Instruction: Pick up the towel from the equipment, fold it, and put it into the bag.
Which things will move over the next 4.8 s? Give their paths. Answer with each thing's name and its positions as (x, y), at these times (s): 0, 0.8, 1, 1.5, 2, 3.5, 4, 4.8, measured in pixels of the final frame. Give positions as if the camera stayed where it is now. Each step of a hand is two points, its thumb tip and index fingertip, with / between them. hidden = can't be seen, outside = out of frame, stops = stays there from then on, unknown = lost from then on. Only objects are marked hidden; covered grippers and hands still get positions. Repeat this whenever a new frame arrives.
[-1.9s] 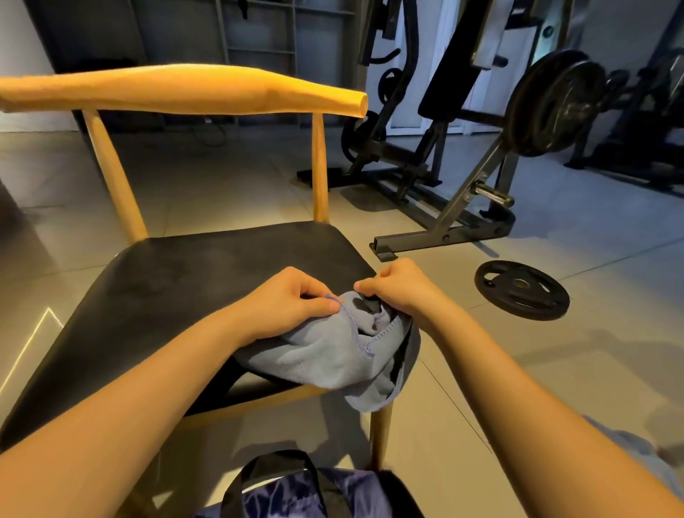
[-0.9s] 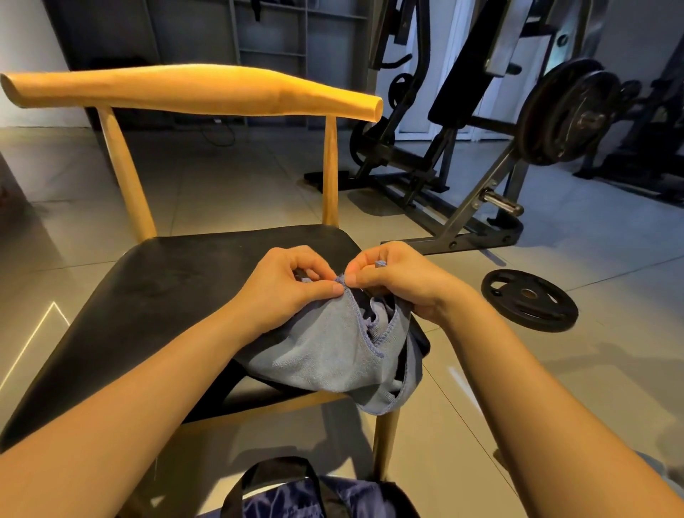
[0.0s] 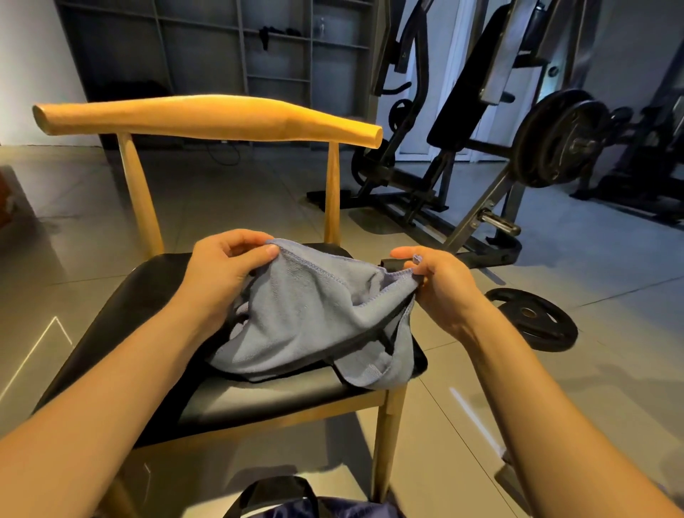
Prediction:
blue-grey towel: (318, 315) (304, 304) (299, 308) (298, 305) (272, 191) (265, 336) (254, 322) (238, 293)
left hand: (275, 249)/(276, 241) (232, 242)/(231, 239) (228, 246)/(228, 243) (222, 236)/(222, 236) (64, 68)/(71, 77) (176, 250)/(173, 252) (179, 259)/(167, 254) (285, 327)/(287, 327)
right hand: (414, 277)/(390, 263) (406, 278)/(406, 276) (403, 298)/(404, 280) (416, 276)/(411, 287) (411, 89)/(418, 112) (341, 225)/(333, 224) (318, 253)/(318, 236) (323, 321)/(317, 309)

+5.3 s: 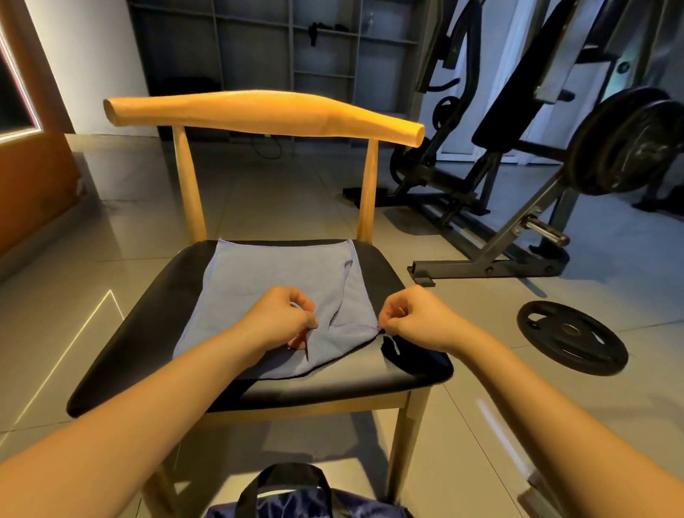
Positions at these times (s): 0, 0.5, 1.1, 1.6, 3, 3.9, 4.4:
blue-grey towel: (280, 290) (280, 291) (285, 300) (285, 308) (282, 313) (279, 308) (281, 307)
left hand: (312, 323)/(312, 316) (318, 324)/(319, 323) (319, 341)/(308, 308) (237, 319)/(227, 317) (214, 363)/(201, 368) (215, 283)/(200, 307) (201, 276)/(198, 272)
right hand: (386, 324)/(381, 329) (374, 325)/(383, 334) (388, 351)/(395, 367) (357, 318)/(366, 324) (368, 383)/(367, 367) (370, 375)/(368, 365) (371, 370)/(369, 363)

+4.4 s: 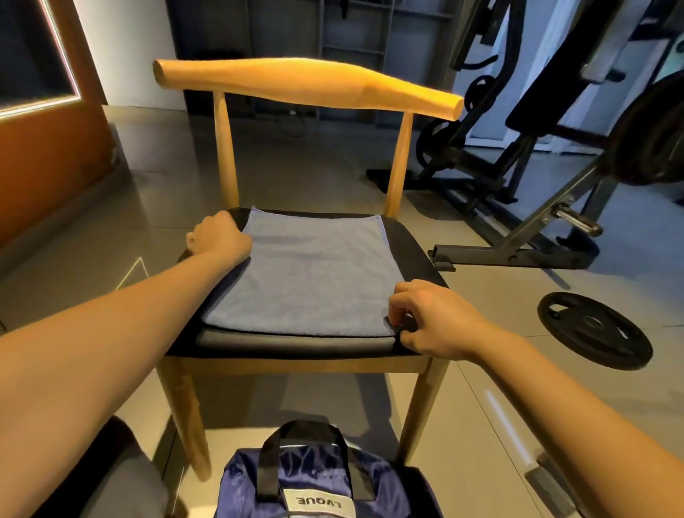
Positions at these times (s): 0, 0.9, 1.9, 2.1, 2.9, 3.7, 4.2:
blue-grey towel: (312, 271) (317, 274) (332, 282) (333, 287) (335, 277) (335, 272) (335, 270)
left hand: (237, 239)/(233, 236) (275, 335)/(281, 279) (230, 286)/(237, 286) (229, 270)/(235, 274) (261, 245)/(267, 246) (264, 237)/(264, 240) (273, 241)/(259, 233)
right hand: (396, 334)/(395, 326) (412, 327)/(403, 318) (459, 291)/(446, 300) (461, 282)/(449, 292) (419, 259)/(414, 264) (417, 253)/(416, 259) (415, 247)/(421, 258)

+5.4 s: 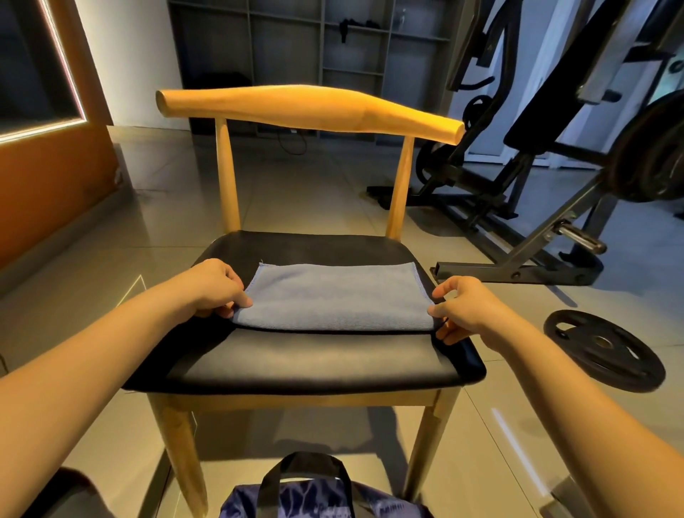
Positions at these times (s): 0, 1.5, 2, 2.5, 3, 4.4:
blue-grey towel: (337, 297) (322, 306) (325, 307) (327, 306) (326, 304) (341, 311)
left hand: (248, 305)/(239, 302) (293, 242)/(287, 234) (269, 278)/(265, 275) (259, 253)/(259, 246) (276, 265)/(266, 270) (258, 324)/(250, 333)
right hand: (429, 310)/(432, 298) (300, 262)/(294, 240) (309, 252)/(301, 260) (294, 243)/(288, 252) (334, 261)/(324, 258) (437, 323)/(445, 327)

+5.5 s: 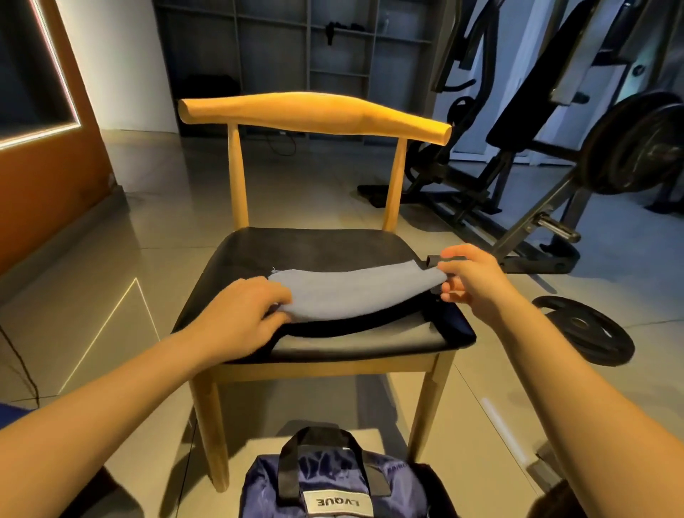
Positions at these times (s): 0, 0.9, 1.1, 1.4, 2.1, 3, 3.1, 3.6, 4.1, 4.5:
blue-grey towel: (353, 290) (334, 287) (341, 290) (336, 295) (337, 292) (346, 295) (346, 296) (346, 295) (350, 291) (354, 289)
left hand: (291, 309)/(286, 313) (313, 341)/(310, 345) (336, 345)/(332, 346) (315, 349)/(312, 331) (276, 325)/(285, 308) (295, 294)/(281, 307) (300, 294)/(282, 309) (297, 300)/(296, 303) (303, 293)/(297, 306) (318, 286)/(303, 291)
right hand: (442, 269)/(439, 259) (407, 263)/(409, 259) (418, 264)/(418, 263) (347, 313)/(348, 309) (336, 342)/(341, 345) (355, 336)/(375, 365) (356, 334)/(374, 358) (350, 357)/(364, 351) (363, 333)/(365, 339) (375, 315)/(383, 319)

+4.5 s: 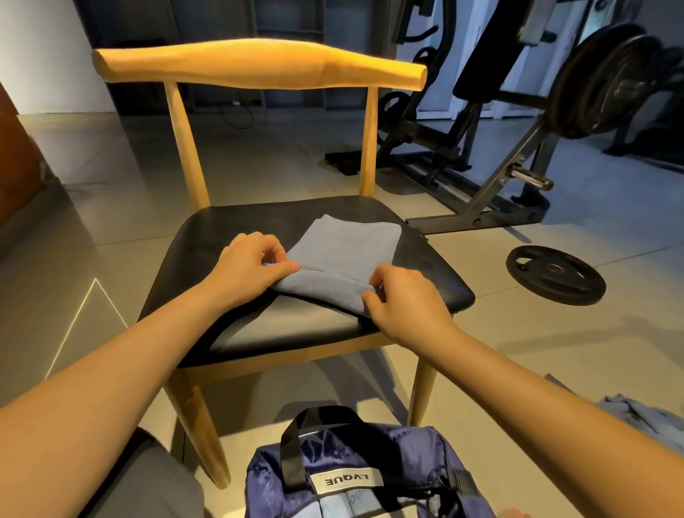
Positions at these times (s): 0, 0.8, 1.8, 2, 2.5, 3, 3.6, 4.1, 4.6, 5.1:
left hand: (299, 263)/(283, 270) (303, 267)/(288, 285) (304, 266)/(304, 253) (301, 254)/(302, 254) (316, 269)/(309, 254) (308, 247)/(304, 247) (305, 262)/(303, 259) (316, 267)/(321, 251) (313, 247)/(315, 247) (315, 263)/(319, 239)
right hand: (367, 287)/(376, 291) (376, 274)/(372, 270) (362, 274)/(365, 264) (364, 263)/(379, 277) (357, 279)/(363, 260) (365, 259)/(369, 250) (370, 273)/(368, 250) (375, 253)/(371, 242) (376, 259)/(383, 253) (365, 262)/(370, 240)

